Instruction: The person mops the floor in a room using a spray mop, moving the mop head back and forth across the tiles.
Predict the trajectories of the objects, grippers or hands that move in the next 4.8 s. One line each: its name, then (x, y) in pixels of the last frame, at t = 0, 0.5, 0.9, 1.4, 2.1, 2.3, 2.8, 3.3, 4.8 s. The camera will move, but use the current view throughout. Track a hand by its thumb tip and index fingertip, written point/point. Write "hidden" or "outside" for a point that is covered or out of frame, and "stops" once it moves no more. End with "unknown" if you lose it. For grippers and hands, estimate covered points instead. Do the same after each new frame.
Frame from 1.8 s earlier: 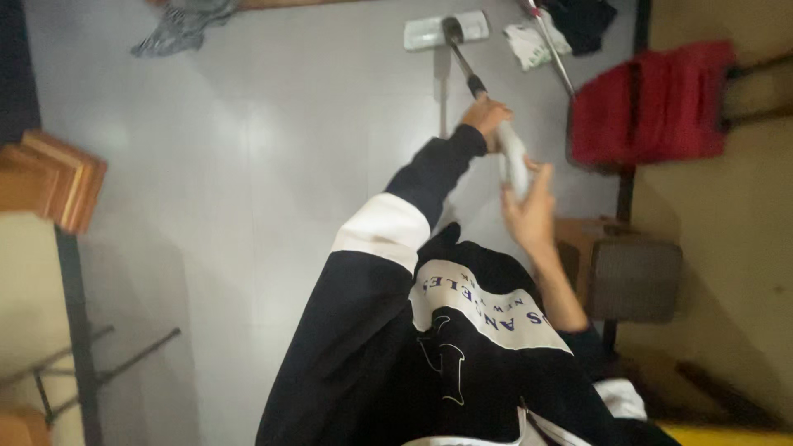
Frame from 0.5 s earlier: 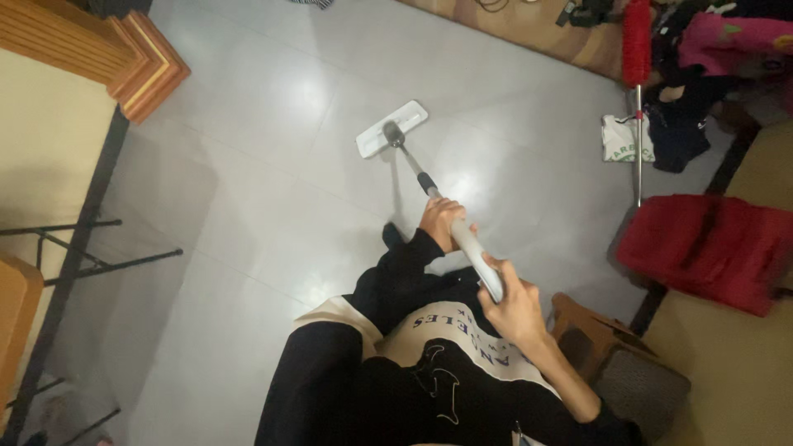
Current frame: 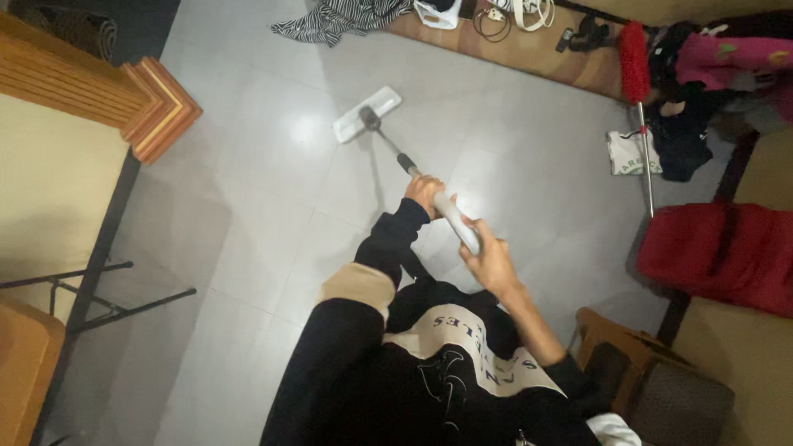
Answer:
white and grey spray mop: (406, 162) (377, 186) (381, 181) (492, 177) (479, 130) (466, 161) (454, 168) (448, 135) (455, 147)
left hand: (456, 197)/(438, 198) (425, 211)/(411, 212) (423, 202)/(411, 194) (653, 337)/(675, 329) (690, 385)/outside (532, 248)/(566, 214) (471, 265)/(485, 257) (502, 199)/(479, 190) (494, 199)/(488, 191)
right hand: (464, 245)/(468, 218) (445, 265)/(440, 232) (449, 252)/(438, 225) (583, 261)/(594, 239) (553, 253)/(577, 241) (514, 275)/(536, 262) (466, 282)/(488, 264) (488, 236)/(510, 204) (495, 232)/(502, 202)

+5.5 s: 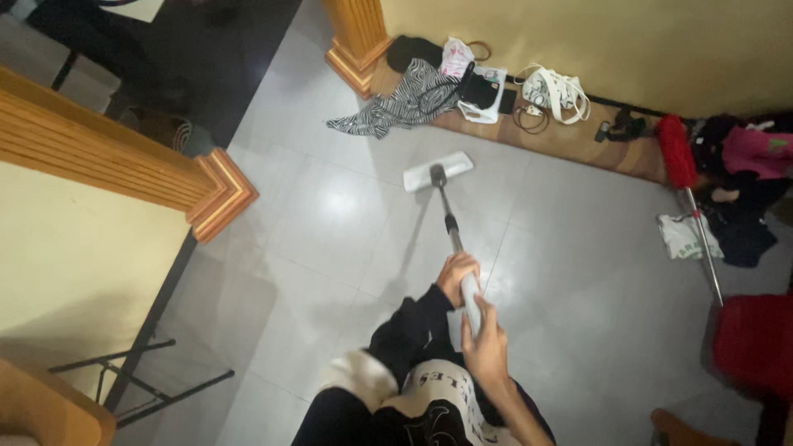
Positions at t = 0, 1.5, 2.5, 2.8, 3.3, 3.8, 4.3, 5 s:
white and grey spray mop: (451, 224) (567, 280) (604, 293) (604, 285) (615, 254) (620, 266) (611, 237) (600, 247)
left hand: (478, 288)/(472, 281) (571, 366)/(572, 349) (638, 389)/(634, 368) (648, 380)/(646, 356) outside outside (588, 305)/(622, 281) (593, 323)/(591, 314)
right hand: (467, 316)/(480, 295) (560, 397)/(599, 363) (672, 439)/(667, 373) (676, 421)/(680, 364) (657, 369)/(675, 333) (650, 374)/(673, 350) (604, 322)/(633, 302) (571, 363)/(600, 343)

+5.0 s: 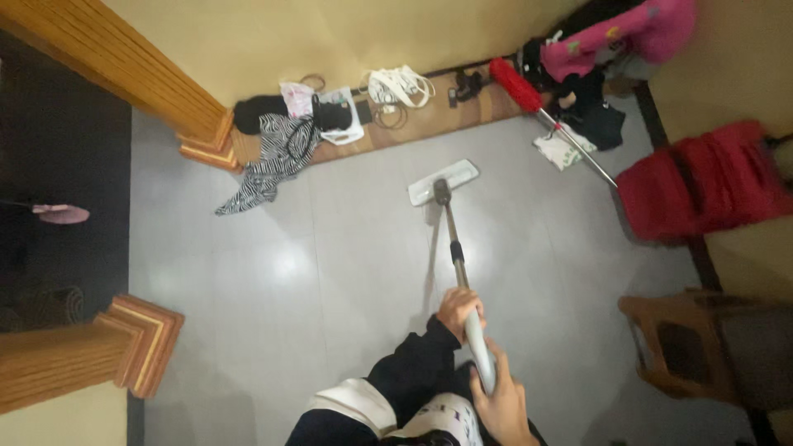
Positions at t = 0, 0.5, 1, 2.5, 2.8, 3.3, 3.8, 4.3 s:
white and grey spray mop: (456, 251) (449, 243) (452, 211) (460, 247) (444, 252) (432, 247) (386, 245) (361, 269)
left hand: (483, 320)/(477, 314) (481, 303)/(473, 302) (487, 258)/(499, 237) (490, 313)/(517, 280) (475, 316)/(491, 306) (478, 291)/(468, 285) (428, 282)/(421, 278) (405, 315)/(400, 301)
right hand: (475, 372)/(491, 339) (469, 369)/(490, 334) (492, 284)/(508, 253) (519, 329)/(526, 289) (480, 347)/(496, 324) (459, 335)/(480, 311) (410, 324)/(422, 301) (393, 362)/(404, 330)

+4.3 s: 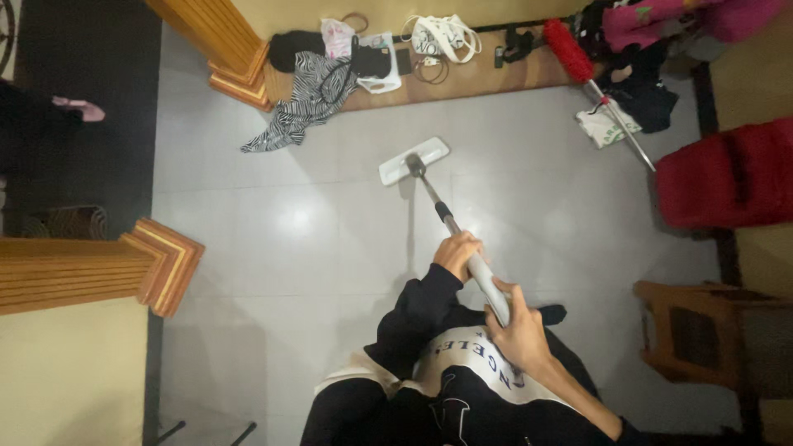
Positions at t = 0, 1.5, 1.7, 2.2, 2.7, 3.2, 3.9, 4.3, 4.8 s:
white and grey spray mop: (444, 212) (451, 196) (437, 171) (439, 200) (472, 186) (556, 186) (499, 229) (462, 228) (381, 280)
left hand: (482, 262)/(479, 248) (444, 300)/(462, 266) (437, 220)/(453, 194) (458, 258)/(460, 239) (503, 219)/(500, 216) (571, 246)/(568, 237) (544, 278)/(540, 269) (518, 264)/(511, 254) (451, 295)/(438, 286)
right hand: (485, 307)/(497, 276) (474, 272)/(486, 246) (460, 245)/(472, 222) (451, 297)/(468, 266) (503, 271)/(520, 232) (570, 286)/(592, 261) (576, 323)/(582, 286) (548, 315)/(534, 270) (489, 337)/(458, 301)

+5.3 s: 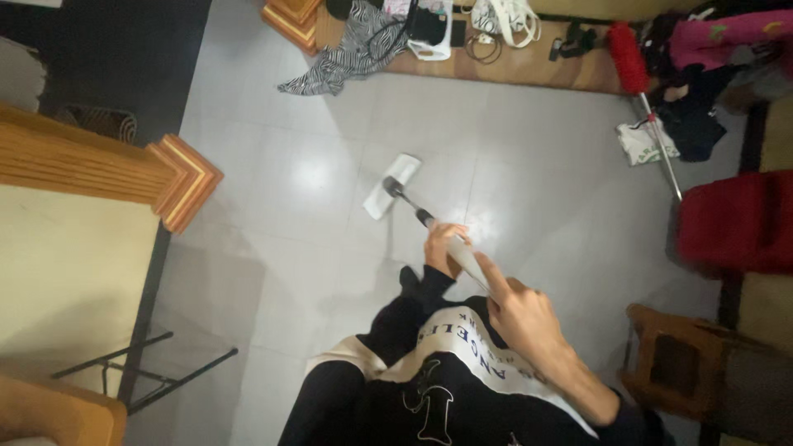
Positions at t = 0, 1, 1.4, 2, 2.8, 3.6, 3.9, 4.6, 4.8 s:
white and grey spray mop: (424, 217) (442, 183) (413, 211) (386, 200) (314, 197) (288, 193) (312, 187) (395, 184) (404, 194)
left hand: (466, 240)/(461, 238) (457, 239)/(448, 229) (431, 274)/(424, 263) (379, 255)/(377, 242) (303, 247)/(304, 236) (272, 239)/(269, 230) (295, 234)/(293, 226) (399, 247)/(389, 234) (413, 261)/(408, 248)
right hand: (493, 299)/(481, 254) (442, 290)/(461, 248) (411, 328)/(433, 290) (331, 282)/(367, 256) (233, 268)/(272, 247) (182, 250)/(223, 235) (215, 247)/(250, 232) (364, 278)/(388, 251) (381, 294)/(406, 271)

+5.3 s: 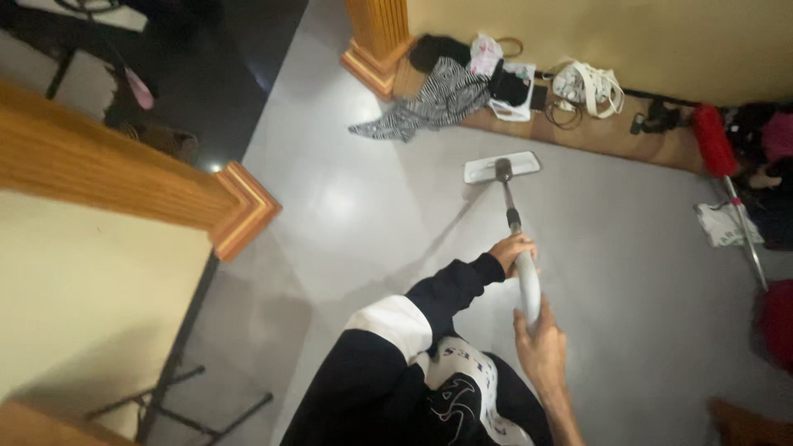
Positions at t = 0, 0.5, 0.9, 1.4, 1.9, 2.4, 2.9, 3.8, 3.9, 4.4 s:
white and grey spray mop: (513, 218) (541, 252) (542, 221) (623, 252) (672, 217) (760, 276) (722, 294) (537, 279) (519, 297) (473, 237)
left hand: (537, 269)/(534, 256) (579, 294)/(571, 286) (562, 284)/(556, 265) (646, 326)/(643, 309) (677, 282)/(680, 270) (755, 340)/(760, 331) (757, 370)/(723, 353) (586, 327)/(585, 318) (577, 350)/(575, 333) (521, 276)/(519, 269)
right hand: (521, 314)/(543, 298) (565, 354)/(590, 335) (543, 319)/(560, 306) (625, 350)/(665, 340) (681, 321)/(706, 304) outside outside (624, 387)/(625, 348) (616, 399)/(616, 358) (532, 315)/(531, 280)

